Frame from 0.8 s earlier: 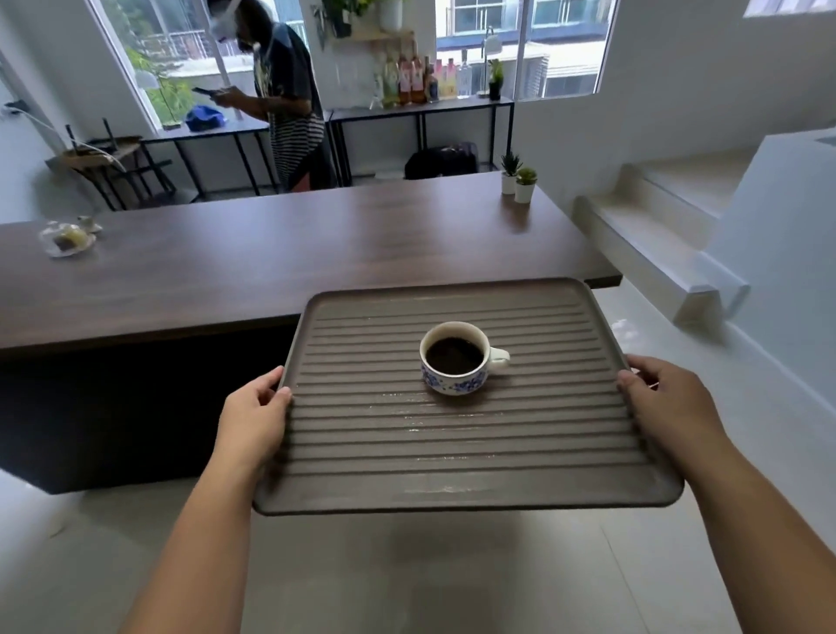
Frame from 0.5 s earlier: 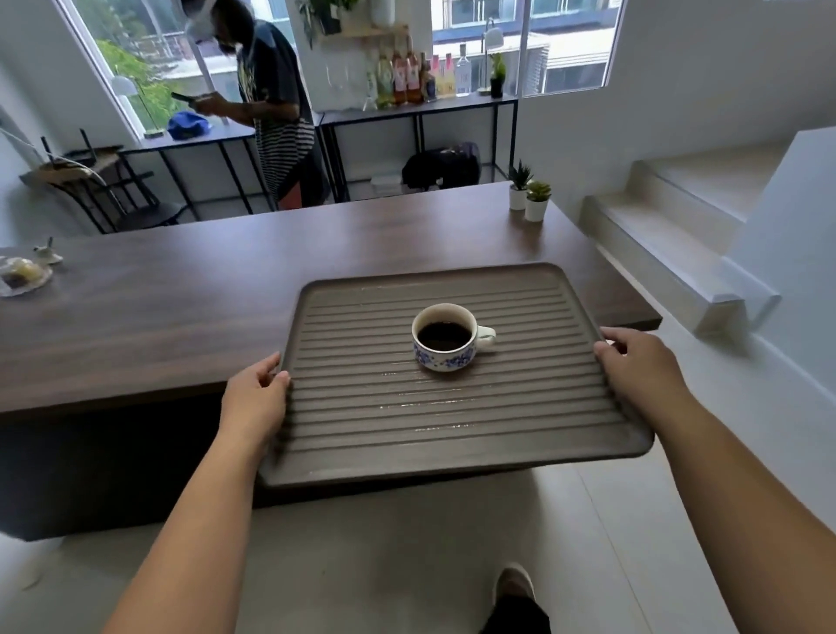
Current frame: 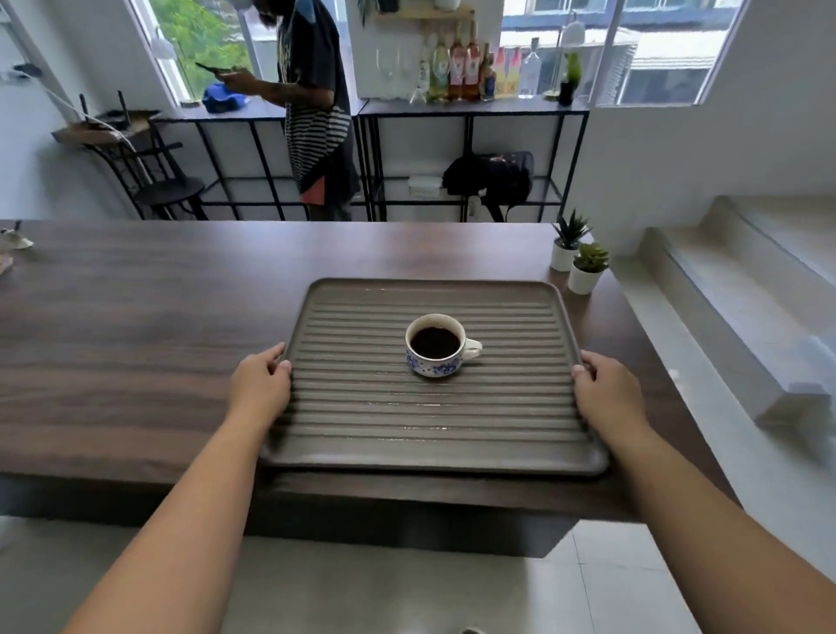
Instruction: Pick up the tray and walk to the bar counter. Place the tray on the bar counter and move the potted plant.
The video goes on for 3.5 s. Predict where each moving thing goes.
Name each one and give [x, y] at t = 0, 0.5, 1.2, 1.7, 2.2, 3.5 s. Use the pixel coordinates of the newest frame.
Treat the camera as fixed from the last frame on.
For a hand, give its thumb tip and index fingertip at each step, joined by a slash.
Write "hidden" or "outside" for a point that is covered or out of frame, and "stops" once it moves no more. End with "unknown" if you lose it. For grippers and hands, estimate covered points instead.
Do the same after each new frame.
gray ribbed tray: [435, 375] [424, 336] [420, 322] [409, 320] stops
blue and white coffee cup: [436, 346] [424, 312] [421, 296] stops
spiky succulent in white pot: [567, 244] [567, 244] [567, 244] [567, 244] [567, 244] [543, 211]
round green succulent in white pot: [588, 269] [588, 269] [588, 269] [588, 269] [591, 267] [577, 217]
left hand: [284, 365]/[282, 346] [291, 329]/[288, 315] [295, 308]/[294, 297] [395, 219]/[396, 215] [558, 258]/[541, 236] [555, 227]/[537, 217]
right hand: [578, 368]/[576, 354] [545, 326]/[550, 316] [536, 317]/[541, 309] [572, 306]/[590, 297] [578, 282]/[617, 261] [562, 227]/[592, 203]

